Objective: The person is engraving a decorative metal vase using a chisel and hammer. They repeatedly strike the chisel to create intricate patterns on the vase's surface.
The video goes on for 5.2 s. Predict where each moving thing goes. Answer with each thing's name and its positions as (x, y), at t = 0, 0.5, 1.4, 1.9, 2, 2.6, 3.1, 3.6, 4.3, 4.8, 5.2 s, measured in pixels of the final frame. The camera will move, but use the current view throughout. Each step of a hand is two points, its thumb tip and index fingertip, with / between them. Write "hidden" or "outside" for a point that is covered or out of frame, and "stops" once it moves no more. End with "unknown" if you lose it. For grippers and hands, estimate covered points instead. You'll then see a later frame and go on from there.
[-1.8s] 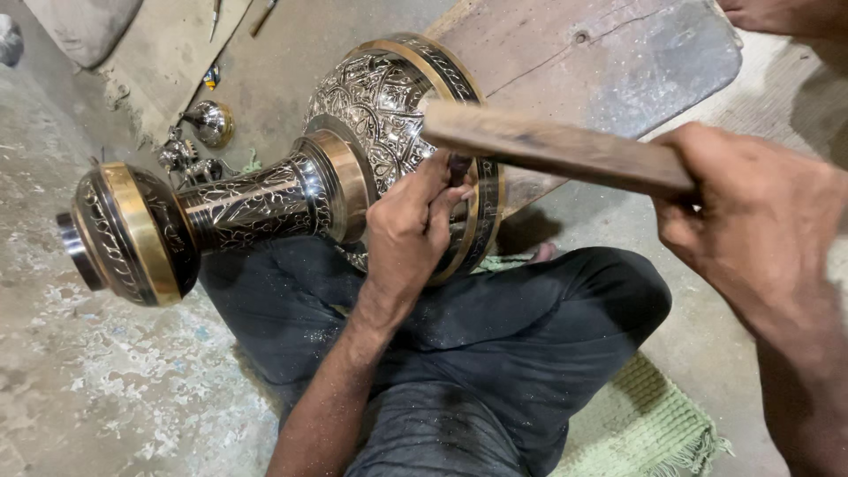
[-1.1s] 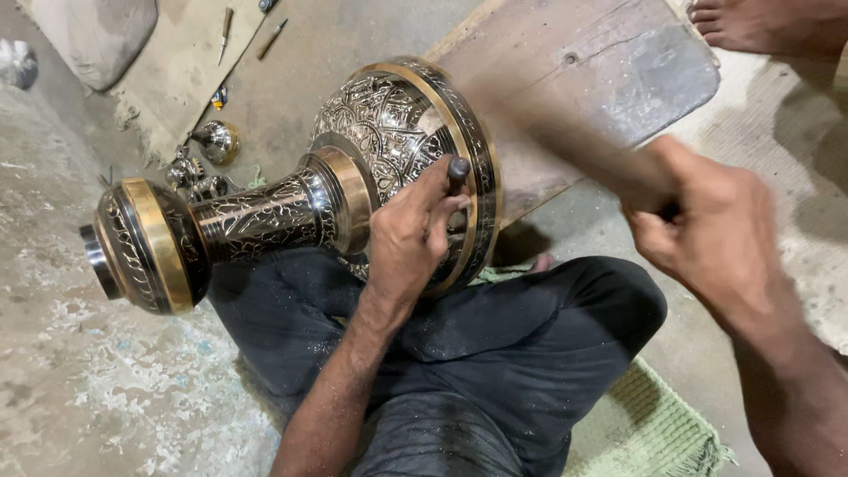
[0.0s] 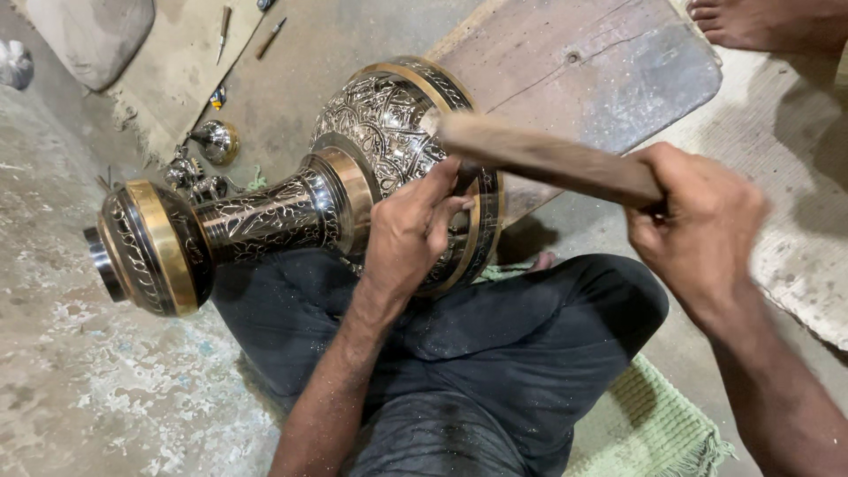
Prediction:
flat wooden mallet stick: (556, 159) (559, 163) (702, 119) (562, 179) (623, 164) (608, 237) (561, 232) (584, 214) (537, 216) (557, 227) (561, 213)
dark metal chisel: (462, 176) (467, 179) (473, 180) (472, 182) (477, 180) (462, 202) (467, 197) (454, 187) (459, 190) (468, 191) (453, 196)
left hand: (456, 200)/(453, 150) (464, 203)/(462, 149) (466, 200)/(474, 158) (462, 203)/(476, 158) (465, 200)/(480, 158) (451, 217)/(467, 184) (448, 205)/(467, 178) (442, 196)/(455, 169) (446, 195)/(468, 174) (456, 201)/(476, 176) (443, 201)/(456, 179)
right hand: (638, 166)/(635, 165) (645, 173)/(634, 174) (611, 189)/(618, 191) (642, 191)/(632, 185) (648, 228)/(639, 206) (564, 323)/(589, 309) (574, 311)/(598, 284) (581, 283)/(592, 280) (593, 282)/(597, 276) (594, 296)/(604, 287) (590, 286)/(608, 266)

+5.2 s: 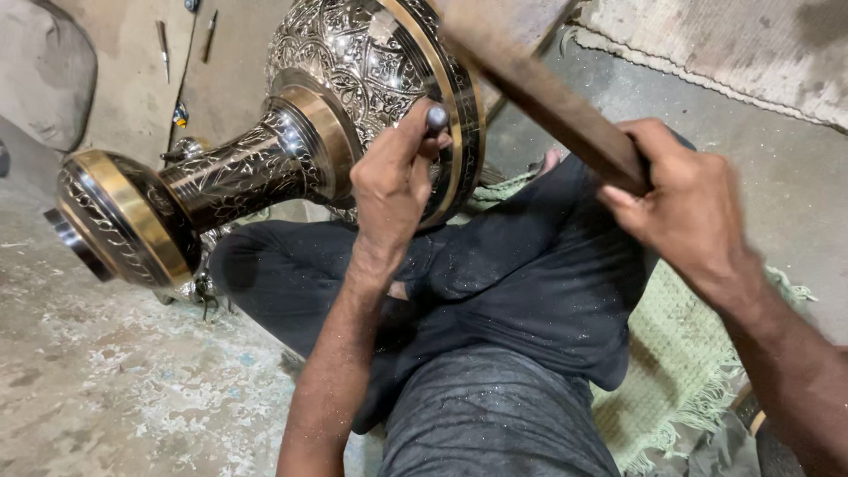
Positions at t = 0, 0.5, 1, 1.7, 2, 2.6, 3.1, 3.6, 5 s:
flat wooden mallet stick: (550, 106) (560, 86) (552, 107) (542, 111) (555, 111) (509, 94) (524, 89) (510, 119) (516, 131)
dark metal chisel: (433, 123) (433, 117) (439, 114) (447, 115) (435, 119) (435, 118) (437, 118) (434, 129) (446, 136)
left hand: (426, 134)/(430, 100) (426, 128)/(431, 93) (428, 130)/(438, 93) (437, 134)/(447, 97) (426, 132)/(432, 96) (421, 133)/(428, 97) (424, 131)/(436, 96) (418, 132)/(439, 103) (431, 143)/(449, 117)
right hand: (604, 171)/(616, 142) (599, 182)/(604, 170) (611, 161)/(613, 152) (620, 169)/(627, 164) (632, 187)/(642, 156) (594, 151)/(599, 144) (600, 150)/(606, 148) (612, 152)/(607, 155) (583, 195)/(593, 176)

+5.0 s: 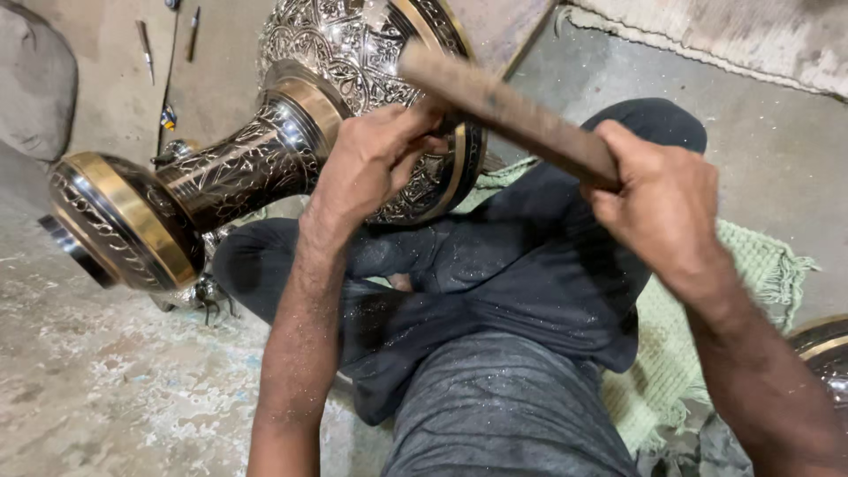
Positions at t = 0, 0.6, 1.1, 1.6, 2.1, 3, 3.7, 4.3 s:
flat wooden mallet stick: (514, 117) (535, 93) (527, 98) (735, 75) (600, 26) outside (461, 31) (458, 42)
dark metal chisel: (444, 125) (445, 113) (441, 117) (250, 90) (402, 42) (399, 94) stops
left hand: (429, 132)/(446, 104) (434, 130)/(440, 89) (432, 129)/(443, 110) (292, 102)/(245, 74) (417, 59)/(395, 22) (412, 106)/(389, 58) (410, 106)/(394, 68) (415, 107)/(398, 67)
right hand: (585, 178)/(595, 158) (600, 170)/(604, 126) (605, 117)/(588, 106) (623, 160)/(645, 155) (631, 102)/(649, 66) (580, 3)/outside outside (598, 0)/outside

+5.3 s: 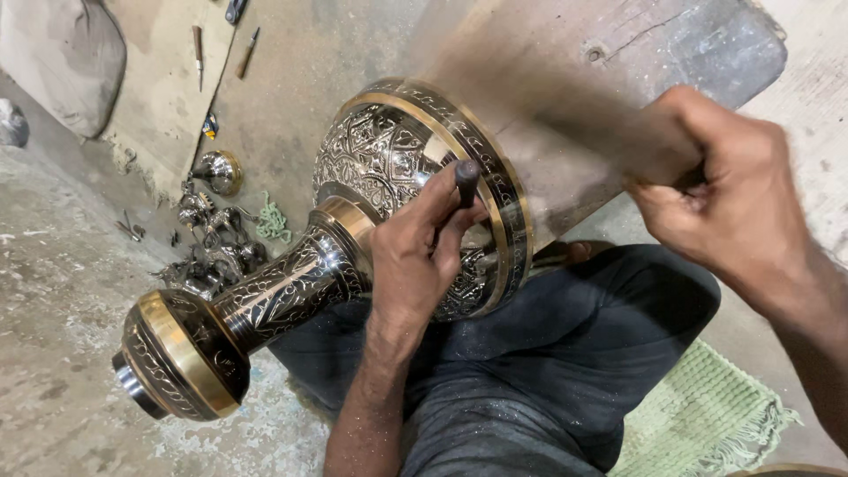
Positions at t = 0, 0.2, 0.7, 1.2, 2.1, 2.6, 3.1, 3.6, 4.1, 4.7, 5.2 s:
flat wooden mallet stick: (570, 113) (564, 113) (548, 147) (606, 105) (598, 144) (497, 168) (515, 89) (479, 184) (450, 181) (512, 157) (545, 169)
dark metal chisel: (465, 184) (466, 185) (470, 187) (473, 183) (437, 201) (435, 205) (429, 202) (428, 216) (428, 217) (437, 206) (446, 209)
left hand: (470, 208)/(462, 165) (469, 208)/(461, 159) (476, 208)/(470, 160) (474, 213)/(474, 171) (452, 216)/(440, 176) (447, 213)/(433, 191) (436, 218)/(418, 177) (430, 219)/(422, 197) (432, 217)/(433, 210) (445, 216)/(439, 194) (448, 219)/(444, 211)
right hand: (635, 167)/(638, 152) (648, 175)/(645, 156) (663, 167)/(659, 153) (640, 182)/(661, 171) (707, 185)/(715, 160) (640, 180)/(633, 144) (624, 170)/(639, 136) (641, 188)/(634, 159) (616, 143)/(612, 140) (642, 170)/(627, 141) (682, 172)/(658, 153)

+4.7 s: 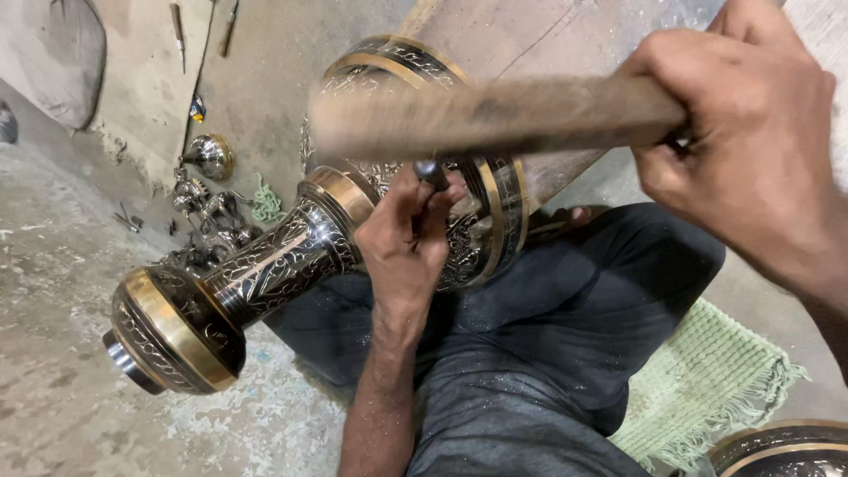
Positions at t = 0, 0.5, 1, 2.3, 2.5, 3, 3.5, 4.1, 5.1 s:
flat wooden mallet stick: (504, 117) (540, 130) (484, 132) (458, 145) (466, 139) (476, 154) (595, 132) (584, 134) (596, 100)
dark metal chisel: (431, 175) (440, 179) (420, 186) (419, 185) (421, 185) (418, 203) (445, 169) (449, 174) (449, 175)
left hand: (440, 186)/(432, 162) (442, 188)/(438, 180) (435, 199)/(432, 178) (425, 193)/(425, 182) (432, 195)/(433, 197) (431, 193)/(426, 186) (454, 192)/(455, 156) (454, 191)/(452, 152) (451, 192)/(447, 151)
right hand: (641, 121)/(623, 90) (683, 123)/(658, 103) (640, 147)/(627, 98) (616, 156)/(604, 119) (625, 148)/(611, 111) (627, 117)/(621, 100) (670, 174)/(678, 141) (700, 166)/(679, 113) (682, 130)/(671, 89)

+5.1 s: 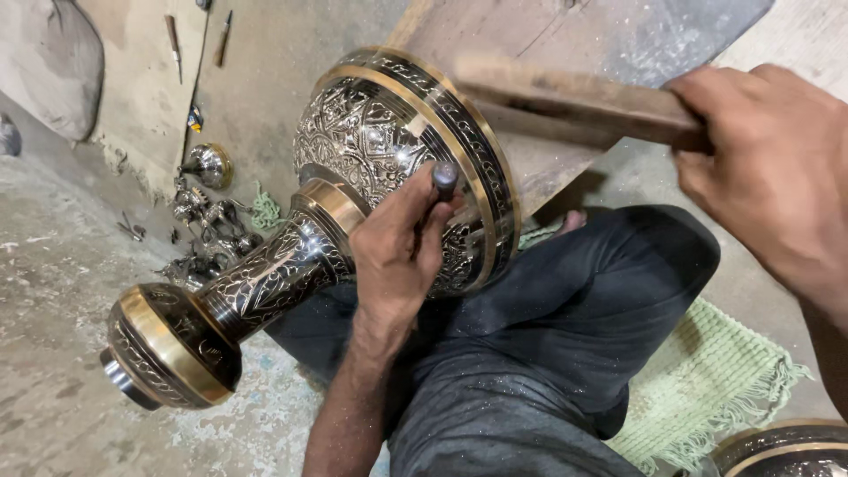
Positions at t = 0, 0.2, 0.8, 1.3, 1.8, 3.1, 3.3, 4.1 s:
flat wooden mallet stick: (590, 103) (547, 143) (588, 111) (572, 97) (511, 128) (638, 138) (695, 119) (714, 59)
dark metal chisel: (444, 182) (442, 183) (431, 154) (441, 167) (438, 180) (480, 167) (321, 112) (463, 99)
left hand: (446, 198)/(441, 158) (438, 202)/(436, 162) (442, 178)/(428, 136) (450, 184)/(440, 143) (438, 190)/(429, 167) (473, 195)/(489, 151) (373, 129)/(367, 108) (472, 126)/(458, 77)
right hand: (677, 133)/(664, 92) (664, 166)/(652, 118) (690, 151)/(684, 109) (694, 122)/(685, 92) (638, 103)/(621, 90) (715, 189)/(702, 149) (723, 189)/(738, 161) (723, 160)/(747, 137)

